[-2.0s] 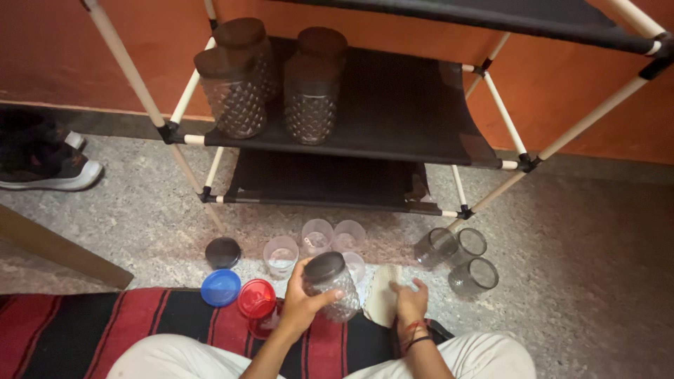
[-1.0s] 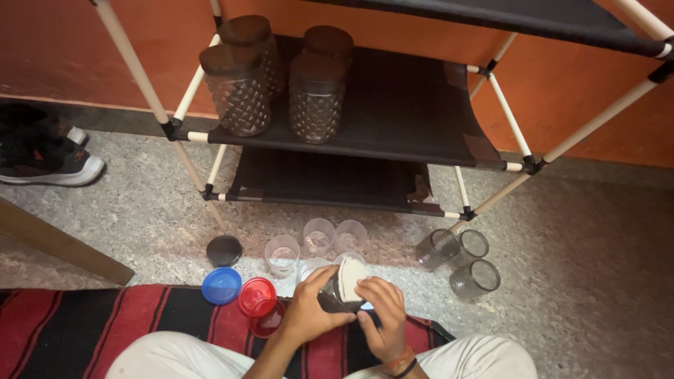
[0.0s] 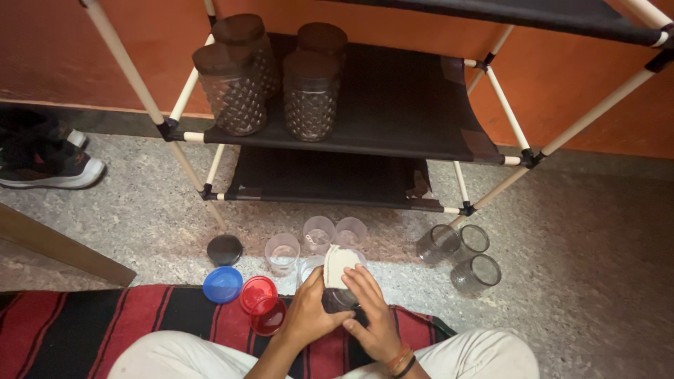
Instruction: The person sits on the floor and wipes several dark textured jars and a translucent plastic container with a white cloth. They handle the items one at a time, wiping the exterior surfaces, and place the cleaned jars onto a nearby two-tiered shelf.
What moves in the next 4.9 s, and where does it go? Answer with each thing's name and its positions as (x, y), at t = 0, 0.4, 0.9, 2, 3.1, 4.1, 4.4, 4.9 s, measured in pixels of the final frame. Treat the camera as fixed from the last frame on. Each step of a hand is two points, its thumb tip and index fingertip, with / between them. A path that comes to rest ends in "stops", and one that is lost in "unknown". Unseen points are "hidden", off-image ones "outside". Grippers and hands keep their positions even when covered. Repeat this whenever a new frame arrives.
dark textured jar with lid: (339, 295) (336, 284) (329, 284) (338, 304) (348, 297) (363, 273) (386, 144) (404, 74)
white cloth: (338, 266) (362, 269) (350, 287) (373, 312) hidden (407, 297) (414, 290) (406, 294)
left hand: (350, 315)/(341, 268) (350, 301)/(331, 257) (340, 297)/(334, 262) (348, 324)/(335, 267) (370, 314)/(333, 263) (388, 309)/(356, 260) (411, 168)/(385, 114) (419, 89)/(399, 35)
right hand: (343, 323)/(344, 276) (352, 326)/(367, 274) (327, 347)/(356, 285) (379, 336)/(363, 274) (400, 304)/(360, 273) (437, 275)/(405, 288) (442, 276)/(416, 285) (432, 277)/(403, 289)

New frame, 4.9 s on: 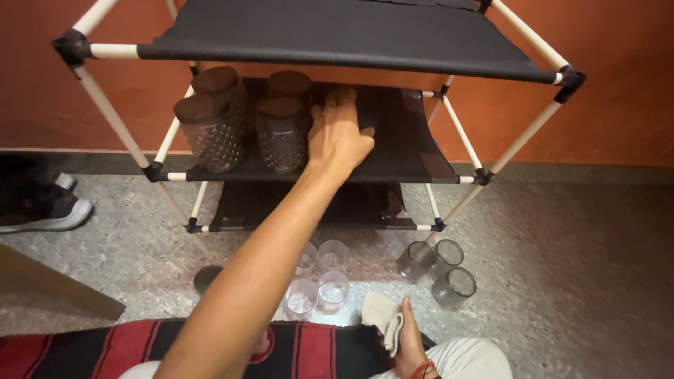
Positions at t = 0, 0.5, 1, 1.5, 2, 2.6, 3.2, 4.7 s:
white cloth: (382, 318) (373, 300) (365, 311) (328, 327) (329, 325) (330, 343) stops
dark textured jar: (416, 260) (416, 260) (416, 260) (416, 260) (416, 260) (411, 263) (392, 287) (332, 320)
dark round jar lid: (206, 277) (206, 277) (206, 277) (206, 277) (209, 278) (236, 286) (255, 312) (303, 322)
left hand: (369, 133)/(348, 90) (365, 120)/(341, 79) (374, 158)/(346, 107) (244, 293)/(236, 277) (235, 305)/(222, 290) (227, 299)/(215, 289) (257, 300)/(249, 294) (314, 339)/(305, 296)
right hand: (407, 299)/(381, 313) (406, 298)/(382, 322) (400, 299)/(375, 312) (361, 316)/(360, 307) (366, 321)/(365, 310) (403, 284)/(423, 262) (397, 289)/(410, 292) (329, 346)/(340, 302)

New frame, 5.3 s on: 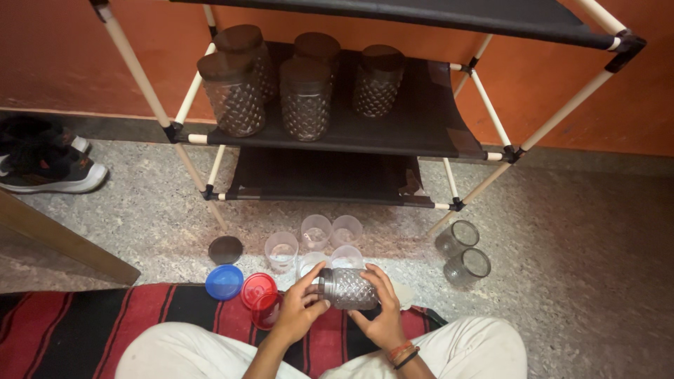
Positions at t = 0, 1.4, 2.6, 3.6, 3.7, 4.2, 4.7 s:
white cloth: (403, 295) (403, 295) (403, 295) (373, 285) (373, 288) (331, 274) (324, 278)
dark textured jar: (353, 288) (352, 291) (352, 295) (321, 289) (322, 290) (327, 297) (328, 299)
dark round jar lid: (325, 287) (325, 288) (325, 291) (314, 272) (318, 272) (325, 290) (327, 294)
left hand: (328, 305)/(323, 262) (326, 294)/(316, 266) (331, 302)/(326, 281) (328, 294)/(305, 262) (330, 296)/(307, 261) (340, 316)/(326, 269) (338, 320)/(329, 274)
right hand: (350, 312)/(362, 274) (349, 314)/(362, 275) (349, 321)/(360, 280) (393, 294)/(397, 279) (394, 296)/(395, 285) (365, 311)/(353, 293) (363, 315)/(347, 292)

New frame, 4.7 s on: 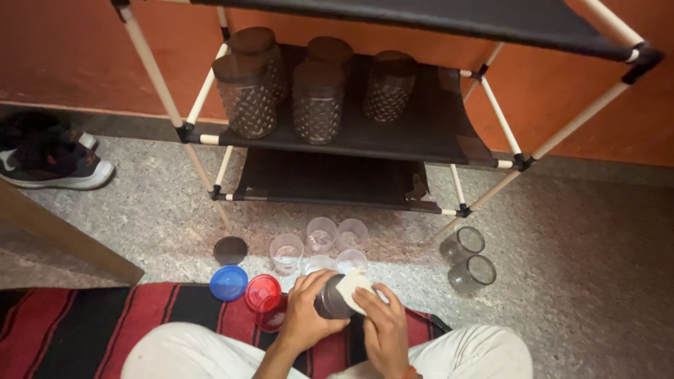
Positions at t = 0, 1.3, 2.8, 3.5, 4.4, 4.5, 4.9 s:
white cloth: (355, 288) (355, 316) (371, 298) (360, 300) (375, 297) (378, 300) (388, 308)
dark textured jar: (335, 301) (332, 332) (340, 301) (336, 288) (353, 292) (354, 294) (351, 310)
dark round jar lid: (335, 296) (335, 305) hidden hidden (337, 316) (335, 316) (324, 314)
left hand: (344, 322)/(336, 276) (344, 326)/(350, 309) (339, 302)/(338, 281) (346, 317)/(325, 271) (362, 324)/(334, 279) (358, 320)/(342, 278) (328, 296)/(341, 292)
right hand: (370, 318)/(354, 294) (346, 317)/(341, 286) (368, 289)/(365, 279) (361, 289)/(360, 267) (396, 277)/(367, 263) (402, 275)/(369, 261) (377, 275)/(353, 278)

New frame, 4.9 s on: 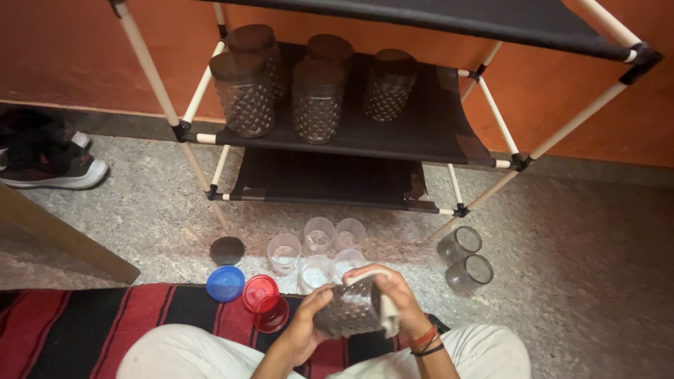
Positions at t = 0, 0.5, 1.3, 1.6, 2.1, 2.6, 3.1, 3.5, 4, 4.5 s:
white cloth: (386, 306) (340, 303) (351, 300) (349, 317) (349, 327) (406, 271) (411, 167) (396, 168) (425, 246) (449, 282)
dark textured jar: (349, 308) (326, 312) (326, 296) (321, 289) (323, 296) (427, 228) (414, 119) (393, 114) stops
dark round jar lid: (321, 313) (314, 309) (303, 302) (294, 294) (323, 290) (455, 225) (430, 98) (401, 89) stops
left hand: (325, 295)/(338, 291) (311, 285)/(326, 291) (297, 283)/(314, 280) (304, 285)/(299, 273) (347, 305)/(302, 263) (326, 287)/(288, 259) (323, 286)/(291, 263) stops
right hand: (374, 273)/(350, 276) (327, 308)/(328, 288) (343, 300)/(353, 268) (347, 298)/(352, 290) (330, 329)/(345, 287) (420, 254)/(440, 245) (393, 139)/(422, 112) (378, 137)/(408, 108) (424, 223)/(448, 214) (456, 261)/(495, 248)

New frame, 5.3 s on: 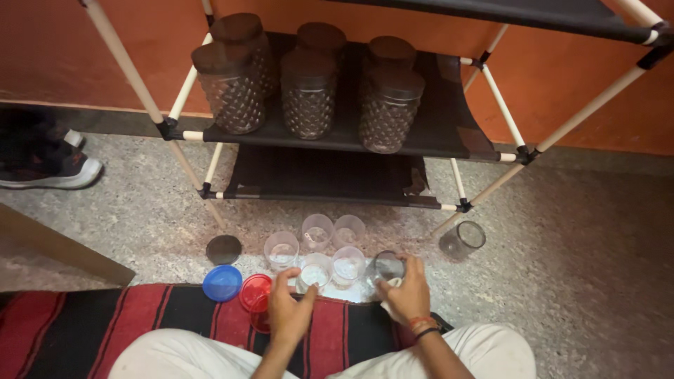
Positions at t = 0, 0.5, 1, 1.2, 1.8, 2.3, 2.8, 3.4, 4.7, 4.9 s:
dark textured jar: (385, 273) (384, 267) (390, 268) (393, 267) (386, 271) (367, 287) (365, 281) (357, 288) (354, 291) (354, 292)
dark round jar lid: (223, 249) (223, 249) (238, 251) (235, 235) (328, 283) (323, 281) (315, 273) (328, 284) (335, 286) (335, 287)
left hand: (314, 289)/(297, 273) (242, 268)/(233, 257) (242, 263)/(240, 256) (240, 251)/(239, 244) (325, 302)/(311, 264) (326, 297)/(306, 254) (322, 288)/(299, 251) (335, 299)/(325, 263) (344, 300)/(334, 264) (343, 303)/(336, 264)
right hand: (380, 280)/(399, 258) (375, 284)/(396, 256) (378, 282)/(400, 260) (380, 281)/(402, 257) (370, 287)/(394, 253) (361, 304)/(371, 264) (357, 301)/(377, 261) (351, 307)/(363, 270) (346, 312)/(356, 273) (347, 312)/(356, 273)

